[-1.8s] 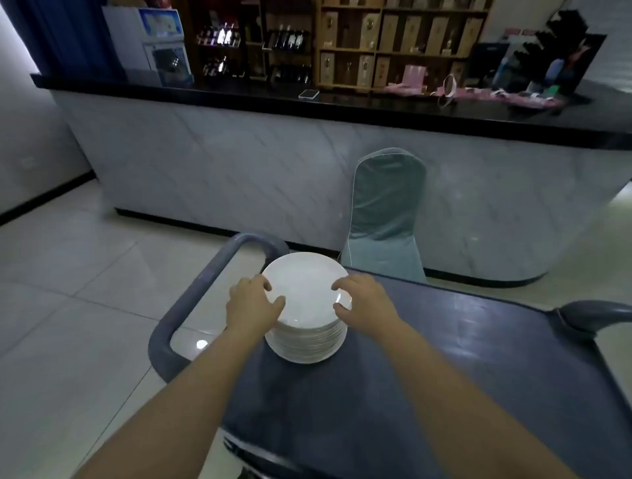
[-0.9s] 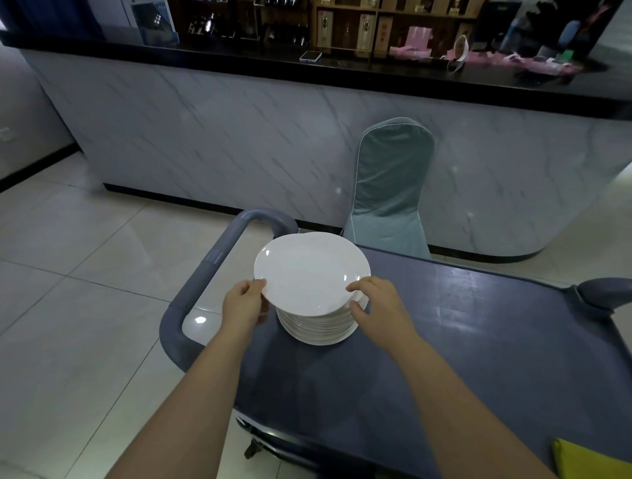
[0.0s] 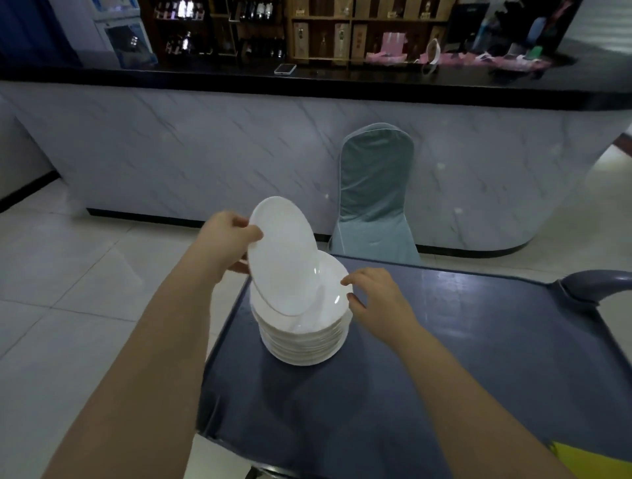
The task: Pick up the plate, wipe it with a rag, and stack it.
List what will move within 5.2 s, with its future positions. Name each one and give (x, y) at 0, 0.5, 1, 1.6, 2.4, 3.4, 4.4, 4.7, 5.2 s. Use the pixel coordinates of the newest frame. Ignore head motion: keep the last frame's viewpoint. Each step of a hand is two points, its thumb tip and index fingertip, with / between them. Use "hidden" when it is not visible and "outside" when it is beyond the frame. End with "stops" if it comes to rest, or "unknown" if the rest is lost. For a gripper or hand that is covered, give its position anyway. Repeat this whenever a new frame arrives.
white round plate: (283, 256) (467, 336) (514, 362) (469, 330) (498, 358) (452, 306) (458, 299) (460, 280) (471, 296)
yellow rag with black trim: (591, 464) (591, 464) outside (574, 424) (511, 319) (475, 327) (484, 261) (511, 300) (543, 317)
left hand: (259, 232)/(257, 228) (435, 349)/(431, 323) (490, 383)/(480, 361) (458, 359)/(441, 339) (487, 398)/(468, 358) (443, 355)/(436, 315) (432, 331)/(439, 298) (432, 318)/(438, 287) (434, 305)/(442, 273)
right hand: (351, 293)/(343, 281) (544, 417)/(534, 399) (594, 472)/(575, 439) (536, 438)/(538, 391) (503, 327)/(492, 302) (464, 339)/(448, 317) (471, 270)/(461, 246) (509, 311)/(493, 291) (540, 317)/(532, 295)

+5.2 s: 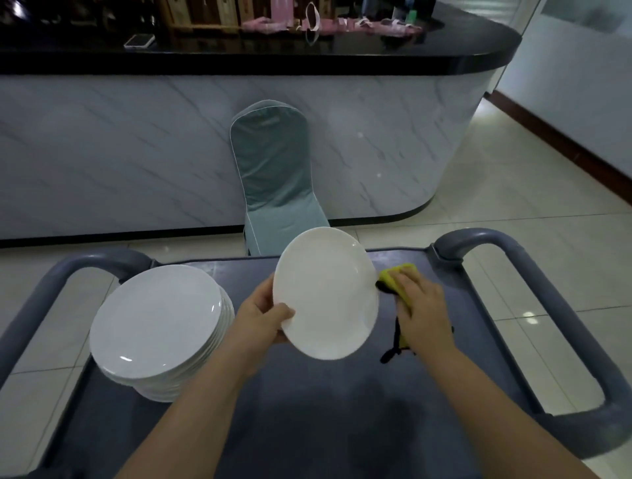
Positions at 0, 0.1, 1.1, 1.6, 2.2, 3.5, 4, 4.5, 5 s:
white round plate: (326, 293) (324, 299) (317, 311) (320, 303) (324, 305) (321, 276) (322, 308) (320, 304) (319, 283)
yellow rag with black trim: (401, 294) (405, 272) (347, 279) (371, 284) (371, 301) (372, 271) (355, 294) (366, 325) (379, 290)
left hand: (293, 311)/(296, 276) (282, 279)/(284, 267) (326, 261)/(310, 266) (308, 253)/(295, 262) (288, 264)/(293, 269) (290, 224)/(294, 226) (339, 258)/(324, 262) (278, 263)/(283, 267) (290, 219)/(292, 225)
right hand: (399, 295)/(390, 274) (402, 258)/(400, 237) (321, 278)/(325, 241) (346, 281)/(356, 246) (349, 284)/(362, 265) (347, 255)/(359, 226) (331, 274)/(338, 262) (354, 295)/(366, 285) (357, 260)/(372, 241)

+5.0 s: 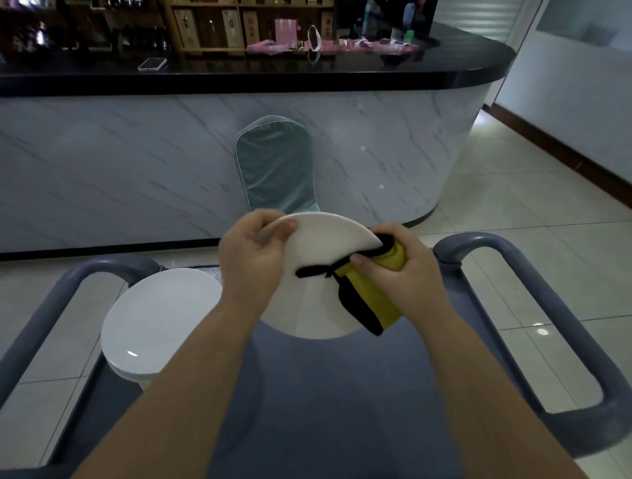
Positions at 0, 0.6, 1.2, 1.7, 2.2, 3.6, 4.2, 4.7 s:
white round plate: (316, 277) (310, 279) (310, 303) (301, 287) (306, 284) (317, 280) (339, 314) (324, 316)
yellow rag with black trim: (372, 282) (359, 264) (345, 299) (337, 279) (340, 264) (332, 287) (293, 293) (315, 263)
left hand: (289, 217)/(291, 222) (312, 217)/(311, 218) (283, 293)/(296, 304) (282, 314)/(283, 297) (286, 316)/(285, 292) (300, 314)/(301, 290) (310, 343)/(303, 317) (293, 332)/(294, 307)
right hand: (351, 255)/(365, 237) (340, 241)/(347, 224) (343, 294)/(340, 285) (316, 287)/(331, 238) (332, 267)/(342, 240) (323, 296)/(325, 263) (287, 314)/(275, 288) (303, 257)/(302, 234)

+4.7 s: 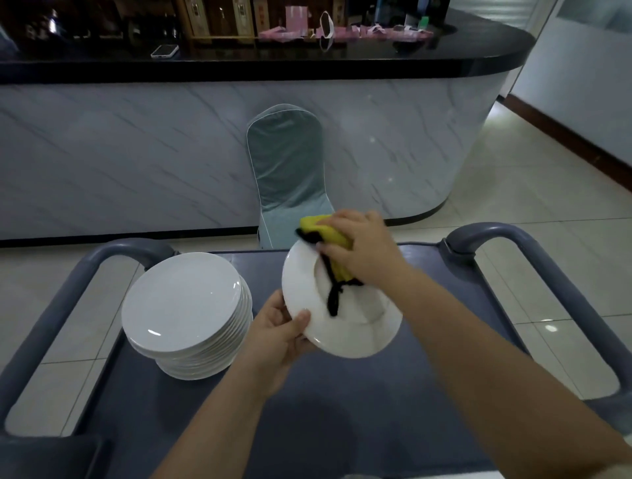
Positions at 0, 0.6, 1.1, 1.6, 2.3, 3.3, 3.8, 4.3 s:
white round plate: (341, 298) (319, 268) (354, 281) (349, 278) (359, 265) (438, 273) (434, 301) (433, 302)
yellow rag with black trim: (331, 247) (382, 290) (412, 257) (406, 284) (369, 285) (492, 358) (481, 371) (340, 293)
left hand: (311, 313)/(311, 290) (301, 292)/(299, 276) (323, 303)/(323, 278) (319, 305)/(320, 279) (332, 289)/(333, 267) (423, 291)/(446, 277) (421, 340)/(432, 333) (289, 270)/(286, 261)
right hand: (319, 240)/(319, 218) (372, 301)/(372, 276) (401, 241)/(406, 228) (400, 302)/(393, 276) (360, 300)/(358, 275) (484, 355)/(490, 331) (473, 365)/(475, 341) (333, 300)/(333, 277)

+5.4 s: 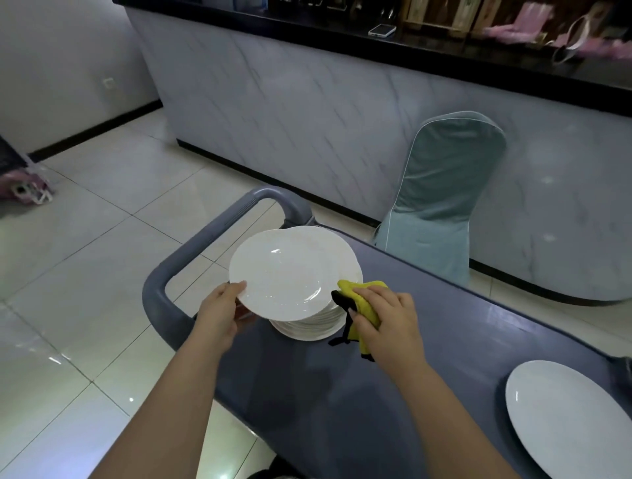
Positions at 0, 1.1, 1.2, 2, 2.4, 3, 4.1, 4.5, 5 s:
white round plate: (281, 275) (358, 284) (378, 294) (411, 313) (417, 316) (448, 335) (453, 338) (421, 354) (405, 330)
yellow rag with black trim: (359, 307) (384, 329) (430, 310) (452, 347) (430, 347) (527, 333) (469, 382) (502, 316) (496, 337)
left hand: (244, 285)/(246, 290) (334, 319)/(337, 273) (356, 330)/(361, 284) (378, 331)/(393, 290) (382, 331)/(401, 294) (405, 349)/(433, 313) (420, 345)/(459, 304) (464, 304)/(452, 309) (460, 299)/(437, 298)
right hand: (352, 309)/(353, 290) (376, 341)/(369, 314) (420, 317)/(421, 295) (444, 364)/(440, 337) (418, 368)/(414, 338) (501, 335)/(519, 306) (460, 404)/(456, 368) (494, 320)/(518, 284) (476, 320)/(498, 295)

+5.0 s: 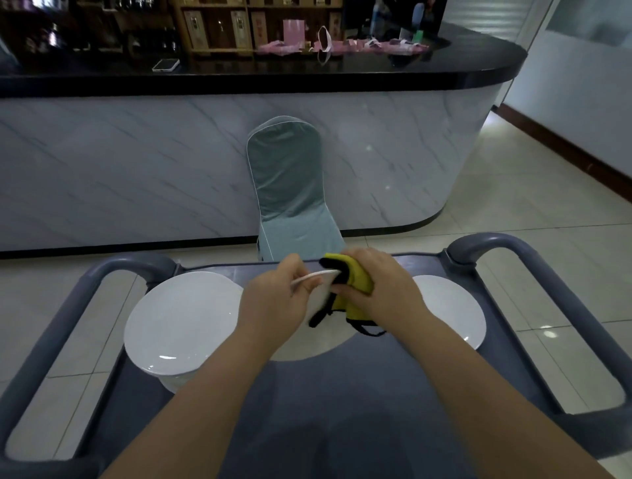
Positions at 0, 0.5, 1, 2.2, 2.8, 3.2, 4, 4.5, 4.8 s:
white round plate: (311, 318) (316, 299) (330, 304) (323, 288) (316, 289) (312, 268) (313, 284) (310, 259) (319, 296)
yellow rag with black trim: (351, 286) (372, 288) (379, 292) (374, 288) (369, 291) (364, 252) (368, 298) (374, 262) (373, 302)
left hand: (314, 273)/(298, 282) (303, 255)/(289, 272) (294, 264)/(297, 265) (275, 253)/(282, 262) (271, 257)/(275, 257) (287, 208)/(291, 214) (248, 238)/(259, 246) (271, 199)/(276, 209) (260, 290)/(268, 294)
right hand: (332, 282)/(338, 255) (353, 271)/(365, 254) (359, 265)/(373, 263) (362, 259)/(371, 258) (355, 262)/(365, 260) (346, 231)/(356, 220) (357, 264)/(367, 261) (358, 231)/(371, 222) (360, 276)/(366, 274)

